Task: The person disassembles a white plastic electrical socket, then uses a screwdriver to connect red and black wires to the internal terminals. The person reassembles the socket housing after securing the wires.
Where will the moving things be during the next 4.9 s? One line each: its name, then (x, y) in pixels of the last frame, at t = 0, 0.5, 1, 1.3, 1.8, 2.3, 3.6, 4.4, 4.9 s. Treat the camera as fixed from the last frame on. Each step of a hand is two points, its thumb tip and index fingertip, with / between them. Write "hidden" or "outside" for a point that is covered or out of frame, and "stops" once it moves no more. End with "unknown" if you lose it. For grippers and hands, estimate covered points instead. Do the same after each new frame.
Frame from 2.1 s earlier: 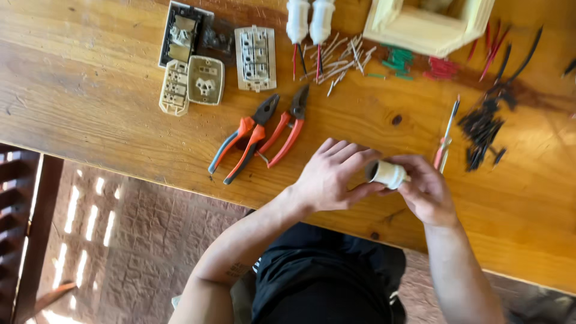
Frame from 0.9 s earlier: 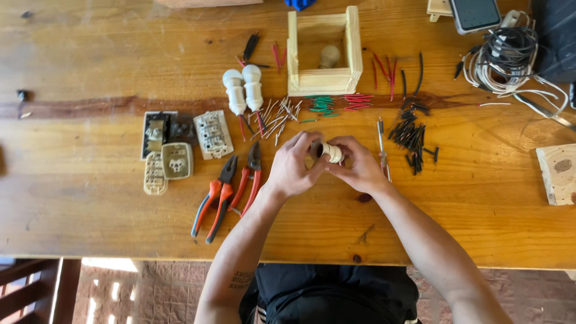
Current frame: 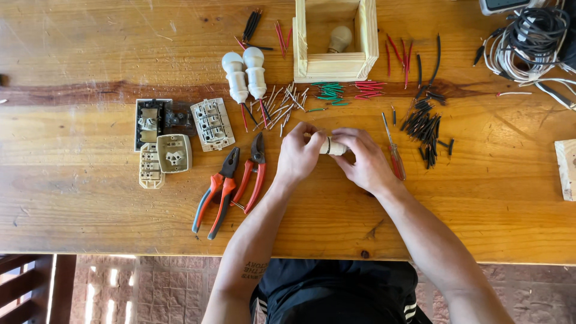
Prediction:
white domed socket cap: (340, 148) (341, 148) (337, 154) (348, 149) (347, 150) (349, 150) (353, 146) (349, 148) (348, 153)
left hand: (323, 134)/(320, 134) (329, 149)/(322, 138) (319, 135)/(312, 154) (330, 155)/(325, 139) (328, 153)/(323, 138) (324, 138)/(323, 146) (336, 152)/(326, 124) (338, 159)/(339, 135) (340, 158)/(330, 146)
right hand: (330, 153)/(332, 140) (327, 158)/(333, 135) (325, 159)/(330, 143) (334, 160)/(339, 136) (333, 160)/(337, 137) (333, 158)/(338, 140) (339, 155)/(345, 129) (346, 154)/(338, 139) (338, 165)/(342, 135)

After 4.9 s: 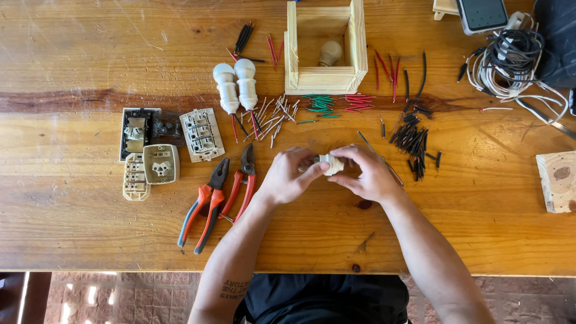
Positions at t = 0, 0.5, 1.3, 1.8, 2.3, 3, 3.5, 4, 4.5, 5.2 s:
white domed socket cap: (337, 165) (341, 167) (339, 159) (348, 152) (340, 155) (327, 139) stops
white plastic socket ring: (328, 164) (329, 166) (319, 158) (314, 146) (309, 133) stops
dark metal socket core: (318, 162) (319, 165) (328, 159) (344, 147) (327, 154) (312, 154) (334, 165) (331, 169) (321, 166) (324, 169)
red-handled screwdriver: (376, 155) (376, 155) (376, 155) (376, 155) (376, 155) (376, 155) (376, 155) (376, 155) (373, 158) (366, 166)
left hand: (330, 170)/(320, 158) (331, 177)/(325, 153) (322, 159)/(315, 155) (322, 153)/(310, 133) (329, 165)/(326, 147) (301, 143)/(314, 147) (327, 162)/(333, 152) (325, 169)/(335, 157) (324, 170)/(326, 159) (328, 174)/(326, 164)
right hand: (328, 177)/(332, 147) (329, 181)/(334, 153) (331, 171)/(331, 148) (345, 160)/(350, 138) (335, 165)/(335, 140) (331, 162)/(336, 137) (324, 176)/(334, 157) (365, 147)/(366, 138) (372, 169)/(380, 159) (368, 173)/(368, 163)

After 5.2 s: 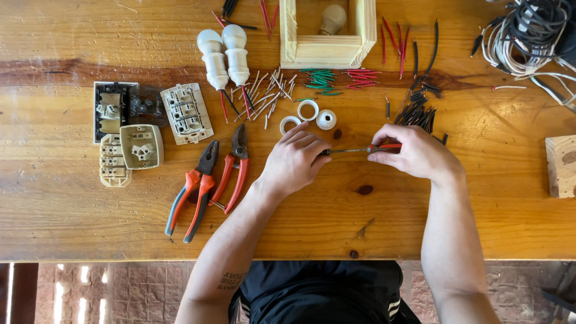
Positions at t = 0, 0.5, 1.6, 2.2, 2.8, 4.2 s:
red-handled screwdriver: (371, 149) (382, 139) (376, 145) stops
short black wire: (416, 59) (416, 59) (416, 59) (416, 59) (419, 55) (300, 116)
left hand: (329, 158)/(327, 147) (328, 159)/(326, 148) (338, 166)/(334, 158) (336, 159)/(335, 157) (340, 160)/(337, 161) (307, 128)/(302, 126)
right hand: (372, 158)/(372, 146) (385, 148)/(385, 136) (374, 153)/(382, 146) (474, 95)/(491, 98) (413, 67)/(426, 62) (354, 117)/(355, 114)

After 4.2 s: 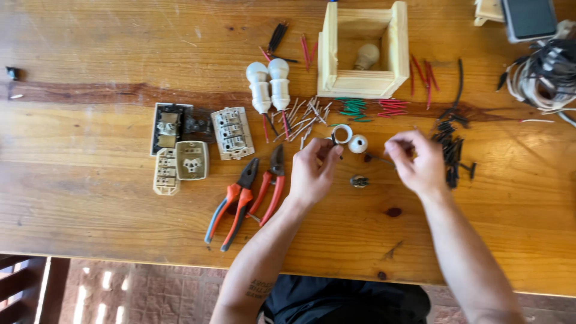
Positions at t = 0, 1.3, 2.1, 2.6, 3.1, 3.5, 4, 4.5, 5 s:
short black wire: (334, 140) (264, 122) (318, 140) (344, 168) (382, 179) (374, 183) (341, 171) (344, 168) (347, 164)
short red wire: (305, 50) (303, 50) (326, 150) (343, 182) (381, 182) (373, 186) (381, 173) (390, 171) (388, 173)
left hand: (340, 151)/(335, 149) (271, 131)/(272, 136) (319, 140)/(320, 139) (346, 179)/(343, 175) (369, 200)/(370, 190) (360, 195)/(359, 185) (333, 181)/(330, 172) (362, 189)/(362, 173) (363, 184)/(365, 184)
right hand: (384, 143)/(384, 141) (300, 78)/(304, 85) (332, 166)/(328, 162) (352, 183)/(345, 176) (376, 176)/(374, 173) (367, 188)/(364, 180) (374, 171)/(374, 170) (380, 166)/(379, 167) (380, 167)/(376, 168)

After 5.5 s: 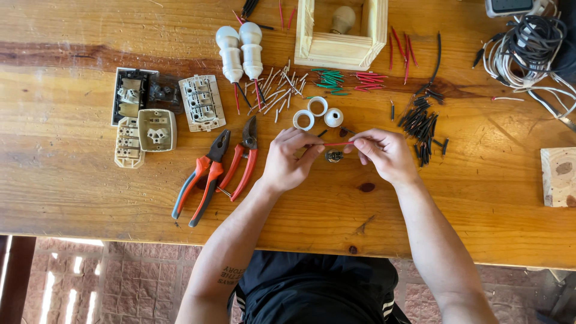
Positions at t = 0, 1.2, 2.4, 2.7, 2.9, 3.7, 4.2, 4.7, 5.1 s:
short red wire: (337, 144) (332, 143) (333, 143) (338, 141) (342, 149) (379, 129) (361, 149) (355, 151) (353, 154)
left hand: (321, 145)/(322, 143) (311, 137)/(311, 137) (312, 139)/(312, 139) (320, 140)/(323, 148) (329, 143)/(329, 149) (334, 166)/(340, 145) (334, 170)/(335, 147) stops
right hand: (356, 140)/(348, 140) (342, 145)/(343, 142) (350, 143)/(350, 143) (355, 148)/(351, 136) (341, 153)/(340, 138) (372, 130)/(372, 119) (344, 150)/(347, 143) (342, 150)/(343, 147) (340, 152)/(341, 149)

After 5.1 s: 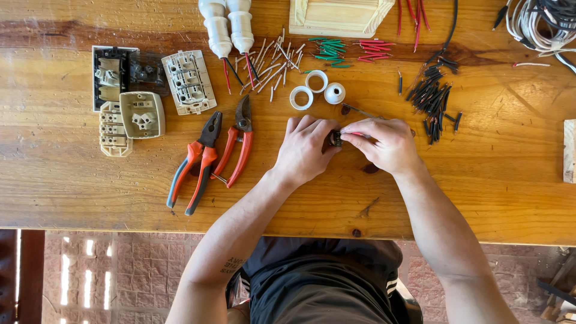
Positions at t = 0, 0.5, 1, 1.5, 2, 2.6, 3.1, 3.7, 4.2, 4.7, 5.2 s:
red-handled screwdriver: (369, 115) (369, 115) (369, 115) (369, 115) (369, 115) (380, 126) (381, 156) (376, 163) (379, 162) stops
short red wire: (357, 135) (353, 138) (352, 139) (350, 139) (350, 138) (347, 141) (346, 142) (348, 141) (348, 142) (345, 147) (340, 149)
left hand: (335, 153)/(337, 127) (337, 152)/(337, 127) (337, 153)/(336, 129) (337, 154)/(338, 126) (338, 149)/(337, 141) (341, 143)/(341, 142) (340, 143)/(342, 142) (340, 142)/(343, 139) stops
right hand: (343, 133)/(344, 131) (341, 138)/(344, 137) (337, 138)/(345, 137) (337, 140)/(338, 134) (338, 140)/(335, 133) (389, 137)/(389, 121) (389, 164)/(388, 154) (382, 172)/(384, 157) (384, 167)/(387, 156) stops

